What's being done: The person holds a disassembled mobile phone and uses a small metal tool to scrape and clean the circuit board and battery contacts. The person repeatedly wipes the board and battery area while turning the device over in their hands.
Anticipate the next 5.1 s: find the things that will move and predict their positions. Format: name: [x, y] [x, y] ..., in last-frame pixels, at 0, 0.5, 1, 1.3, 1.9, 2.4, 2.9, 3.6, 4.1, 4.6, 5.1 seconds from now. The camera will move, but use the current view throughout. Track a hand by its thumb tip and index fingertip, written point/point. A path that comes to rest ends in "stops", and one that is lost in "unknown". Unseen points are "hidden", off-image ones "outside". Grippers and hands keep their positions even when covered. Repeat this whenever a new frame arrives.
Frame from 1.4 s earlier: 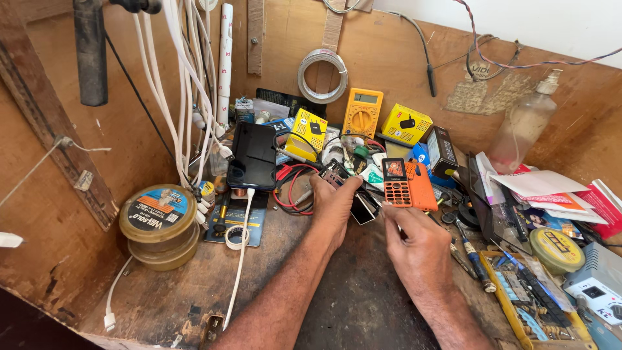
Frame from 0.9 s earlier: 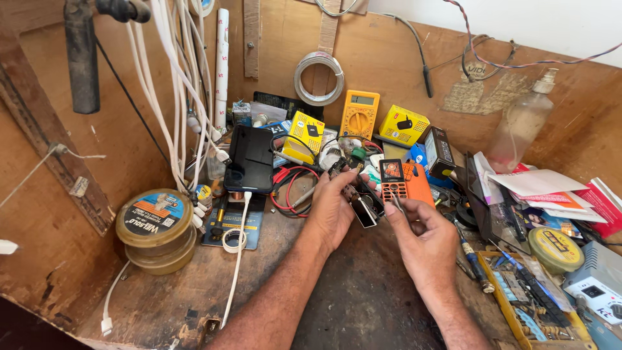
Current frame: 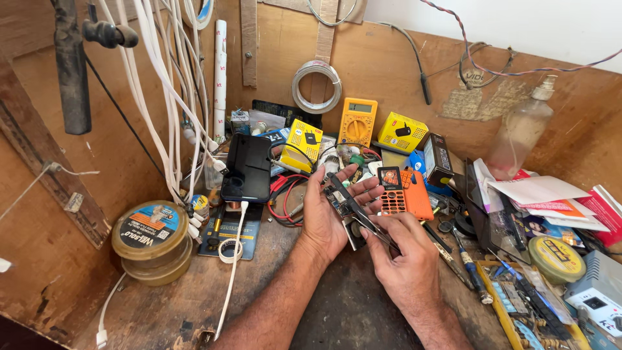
disassembled black mobile phone: [344, 205] [344, 206] [349, 212] [353, 221] [351, 229] [347, 238] [348, 238] [353, 237] stops
metal tweezers: [375, 229] [375, 231] [377, 228] [375, 222] [376, 222] [380, 224] [395, 220] [415, 219] [409, 221] [406, 220] [398, 226]
left hand: [318, 165]/[356, 168] [320, 165]/[354, 166] [323, 168]/[339, 173] [321, 177]/[337, 179] [336, 218]/[331, 210] [337, 246]/[331, 223] [334, 250]/[332, 229] [332, 251]/[328, 229] [332, 244]/[333, 227] stops
right hand: [366, 234]/[374, 219] [366, 236]/[373, 220] [370, 237]/[378, 223] [377, 233]/[385, 222] [379, 236]/[384, 223] [375, 243]/[384, 216] [395, 230]/[401, 218] [421, 239]/[428, 224] [415, 241]/[424, 225] [410, 238]/[417, 224] [378, 252]/[398, 213]

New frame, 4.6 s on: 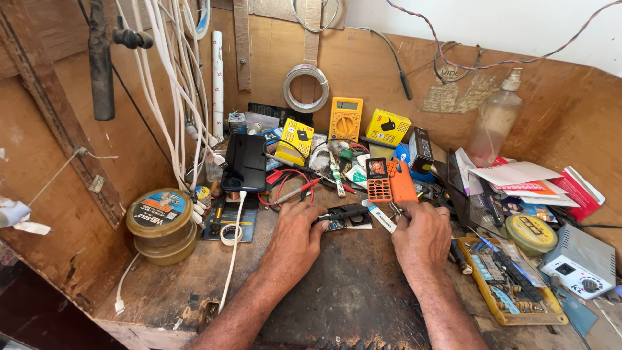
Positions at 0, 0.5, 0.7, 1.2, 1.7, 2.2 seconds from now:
metal tweezers: [398, 210] [390, 214] [388, 214] [398, 224] [409, 233] [409, 233]
left hand: [324, 223]/[324, 213] [323, 221]/[324, 212] [324, 221]/[325, 211] [331, 229]/[323, 209] [416, 240]/[410, 205] [609, 299]/[593, 294]
right hand: [397, 220]/[403, 207] [367, 232]/[383, 196] [369, 227]/[382, 196] [383, 213]/[396, 189] outside outside

